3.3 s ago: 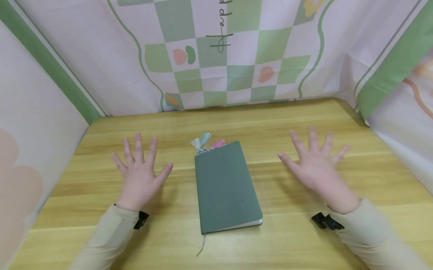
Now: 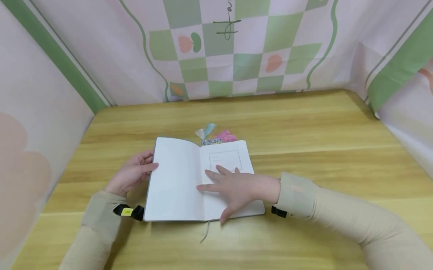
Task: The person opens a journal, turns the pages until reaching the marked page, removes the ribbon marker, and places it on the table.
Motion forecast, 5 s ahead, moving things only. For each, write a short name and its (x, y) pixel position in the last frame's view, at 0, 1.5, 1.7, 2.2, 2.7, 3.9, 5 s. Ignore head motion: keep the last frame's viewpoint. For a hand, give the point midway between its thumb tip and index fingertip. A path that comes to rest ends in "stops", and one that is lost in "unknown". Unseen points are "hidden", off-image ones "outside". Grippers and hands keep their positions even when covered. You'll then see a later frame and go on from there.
left hand: (170, 159) (171, 169) stops
right hand: (217, 204) (239, 153) (239, 153) (241, 154) (240, 154) (240, 154) (237, 153)

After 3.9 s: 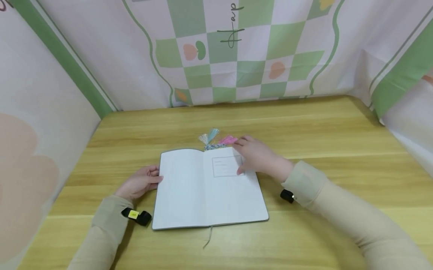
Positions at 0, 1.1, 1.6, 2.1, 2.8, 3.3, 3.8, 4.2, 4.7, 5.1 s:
left hand: (174, 174) (175, 173) (175, 173) (174, 171) (173, 169) (172, 169) (170, 163) (170, 161) (173, 164) (173, 166)
right hand: (243, 159) (240, 157) (241, 153) (244, 141) (239, 140) (232, 140) (204, 177) (199, 195) (218, 185) (231, 166)

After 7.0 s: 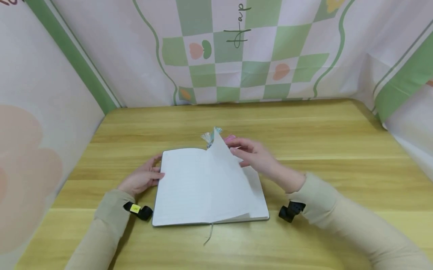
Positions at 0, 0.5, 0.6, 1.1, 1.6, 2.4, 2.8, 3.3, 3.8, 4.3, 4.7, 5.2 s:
right hand: (236, 148) (211, 177) (208, 181) (206, 193) (210, 197) (237, 172) (240, 162) (244, 158) (245, 160) (244, 156) (232, 155) (211, 187)

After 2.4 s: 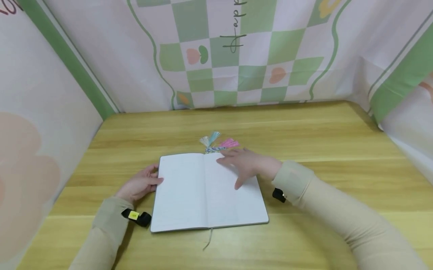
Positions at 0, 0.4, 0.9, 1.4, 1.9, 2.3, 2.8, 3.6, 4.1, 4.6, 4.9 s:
right hand: (235, 174) (238, 165) (242, 160) (243, 163) (242, 159) (230, 158) (209, 190) (208, 201) (212, 196) (231, 161) (234, 161)

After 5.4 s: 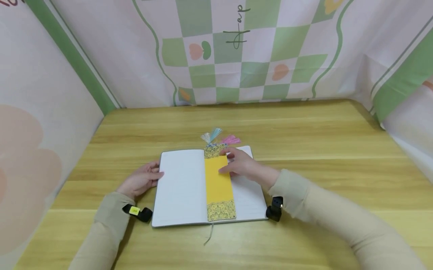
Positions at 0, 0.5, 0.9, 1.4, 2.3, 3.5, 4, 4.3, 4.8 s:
yellow bookmark with blue tassel: (219, 181) (222, 176) (242, 159) (270, 130) (264, 140) stops
right hand: (229, 162) (234, 157) (257, 141) (283, 113) (274, 127) (275, 126) (263, 139) (254, 148) (242, 162)

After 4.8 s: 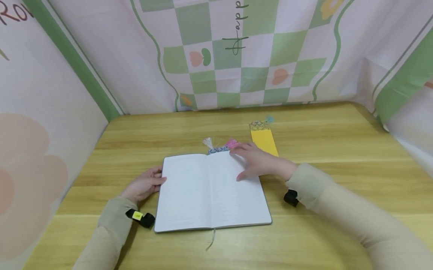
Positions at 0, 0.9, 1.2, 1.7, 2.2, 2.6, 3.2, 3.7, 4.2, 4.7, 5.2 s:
right hand: (243, 165) (242, 164) (242, 166) (242, 172) (231, 169) (212, 182) (212, 200) (216, 204) (229, 200) (237, 183) (241, 166)

